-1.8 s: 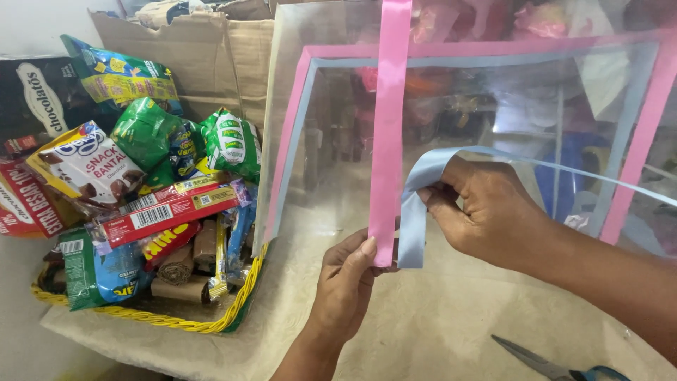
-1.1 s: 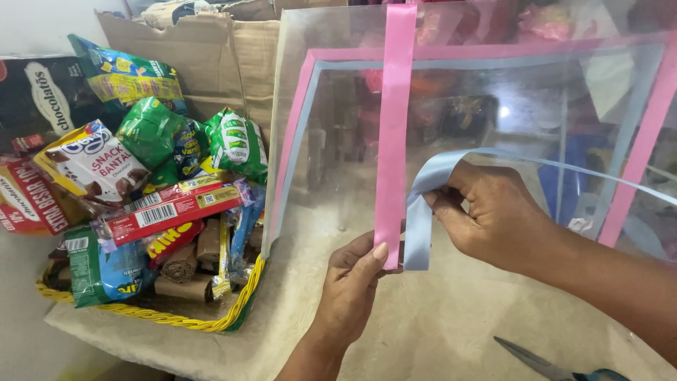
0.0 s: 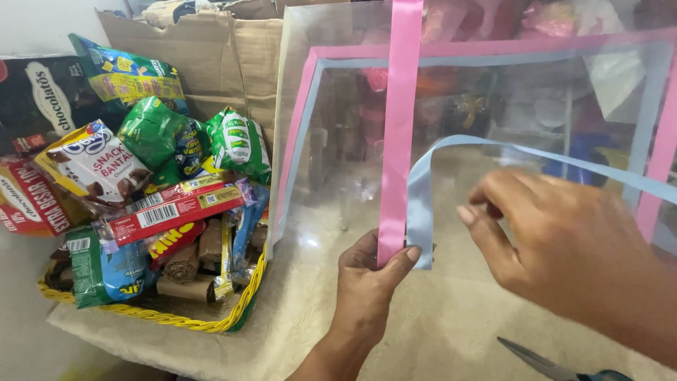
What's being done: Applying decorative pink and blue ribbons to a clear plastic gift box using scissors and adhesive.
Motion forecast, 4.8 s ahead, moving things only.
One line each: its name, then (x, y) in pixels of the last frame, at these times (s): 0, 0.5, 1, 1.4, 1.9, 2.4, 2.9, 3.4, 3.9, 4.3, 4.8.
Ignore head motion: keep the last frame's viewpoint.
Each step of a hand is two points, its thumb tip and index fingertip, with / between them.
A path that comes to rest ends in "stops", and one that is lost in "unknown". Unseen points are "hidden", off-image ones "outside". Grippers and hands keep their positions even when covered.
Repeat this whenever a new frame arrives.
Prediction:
clear plastic gift box with ribbon trim: (476, 132) (484, 142) (482, 143) (482, 143) (482, 146) (484, 147) (485, 146) (488, 149) stops
light blue satin ribbon: (422, 173) (431, 174) (436, 174) (434, 178) (433, 177) (445, 176) (441, 177) (445, 182) (449, 183) (443, 182) (443, 182)
left hand: (417, 249)/(415, 233) (425, 258)/(424, 254) (400, 248)/(420, 265) (425, 260)/(427, 278) (427, 256)/(421, 277) (429, 259)/(426, 276) (391, 285)/(400, 270) (420, 292)/(423, 239) (421, 287)/(447, 263) (426, 262)/(455, 236) (418, 262)/(454, 236)
right hand: (468, 219)/(483, 218) (449, 293)/(429, 281) (434, 274)/(428, 273) (435, 274)/(425, 272) (431, 278)/(418, 281) (433, 275)/(419, 274) (436, 277)/(427, 282) (445, 283)/(437, 283) (449, 283)/(440, 281) (445, 282)/(444, 291) (445, 279)/(437, 287)

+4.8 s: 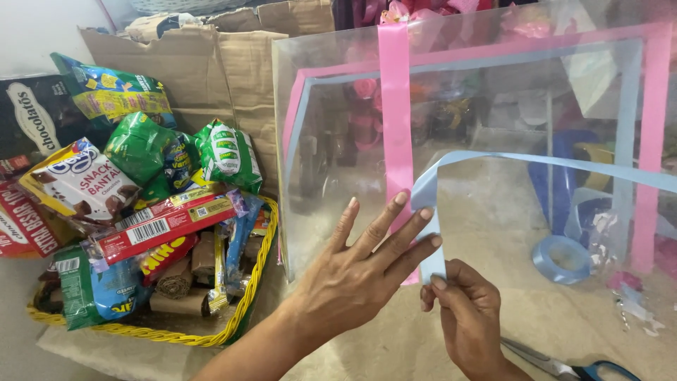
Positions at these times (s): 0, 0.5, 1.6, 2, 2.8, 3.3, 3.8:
left hand: (406, 265)/(440, 237) (403, 262)/(441, 238) (399, 262)/(440, 234) (392, 266)/(435, 231) (396, 263)/(431, 230) (399, 267)/(431, 231) (396, 270)/(432, 231)
right hand: (435, 279)/(428, 288) (437, 279)/(431, 290) (436, 280)/(432, 291) (454, 309)/(442, 311) (440, 270)/(432, 260) (445, 280)/(438, 267) (450, 287)/(439, 274)

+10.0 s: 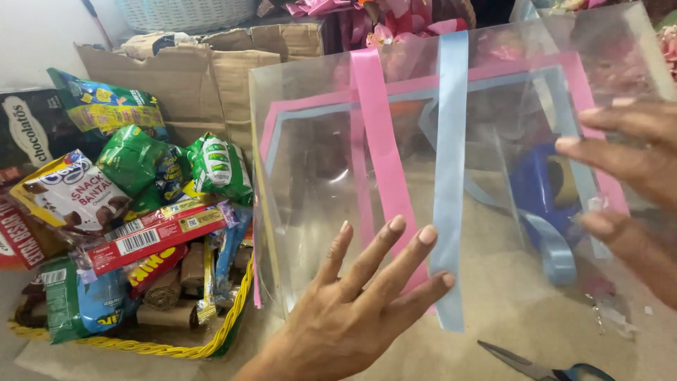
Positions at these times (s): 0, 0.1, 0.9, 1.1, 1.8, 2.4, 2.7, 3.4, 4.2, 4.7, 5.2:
clear plastic gift box with ribbon trim: (455, 175) (457, 177) (489, 173) (481, 188) (466, 169) (458, 165) (449, 163) (444, 157) (450, 152) (456, 158) (455, 159)
light blue satin ribbon: (451, 159) (454, 160) (531, 145) (484, 142) (440, 119) (432, 111) (424, 115) (420, 111) (402, 102) (417, 115) (407, 117)
left hand: (414, 299)/(451, 276) (424, 298)/(457, 275) (526, 259)/(557, 254) (430, 231)/(497, 209) (412, 194)/(448, 181) (427, 189)/(443, 171) (451, 238)/(420, 242) (409, 189)/(415, 174) (420, 192)/(422, 160) (424, 195)/(430, 168) (422, 197)/(430, 176)
right hand: (591, 214)/(571, 142) (585, 259)/(563, 173) (596, 237)/(612, 186) (626, 188)/(593, 151) (540, 166)/(525, 144) (440, 82)/(438, 59) (423, 90)/(426, 63) (393, 85)/(383, 54) (423, 155)/(406, 128) (429, 192)/(419, 154) (437, 179)/(412, 149)

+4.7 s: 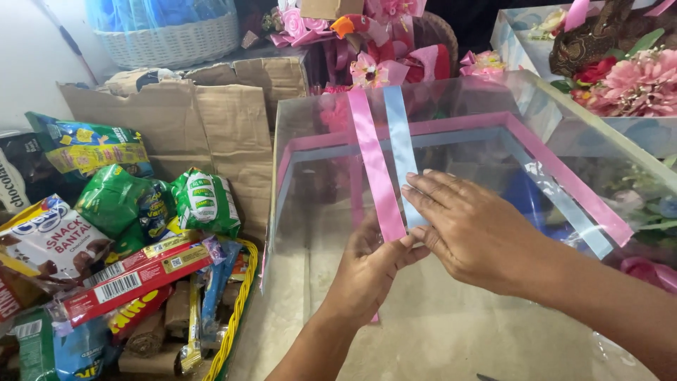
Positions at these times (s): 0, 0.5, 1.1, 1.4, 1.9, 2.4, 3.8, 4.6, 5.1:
right hand: (419, 227)/(407, 187) (426, 212)/(400, 180) (427, 229)/(409, 197) (426, 233)/(409, 199) (430, 240)/(412, 205) (432, 239)/(413, 205) (434, 242)/(414, 205) (438, 253)/(420, 229) (440, 254)/(423, 231)

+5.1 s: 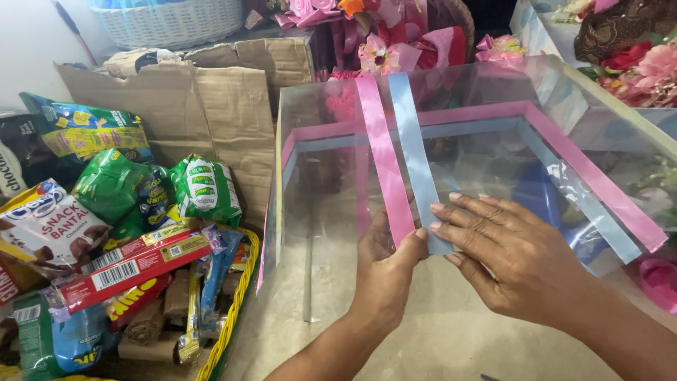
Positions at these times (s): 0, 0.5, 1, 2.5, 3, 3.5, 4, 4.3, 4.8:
left hand: (423, 228)/(421, 198) (417, 225)/(425, 195) (417, 229)/(425, 199) (405, 234)/(426, 194) (422, 227)/(426, 213) (417, 228)/(423, 219) (420, 228)/(430, 216) stops
right hand: (450, 253)/(433, 227) (451, 256)/(432, 225) (451, 242)/(433, 224) (455, 235)/(432, 228) (456, 234)/(437, 223) (456, 237)/(445, 225) (462, 238)/(456, 224) (469, 249)/(459, 229) (469, 259)/(445, 249)

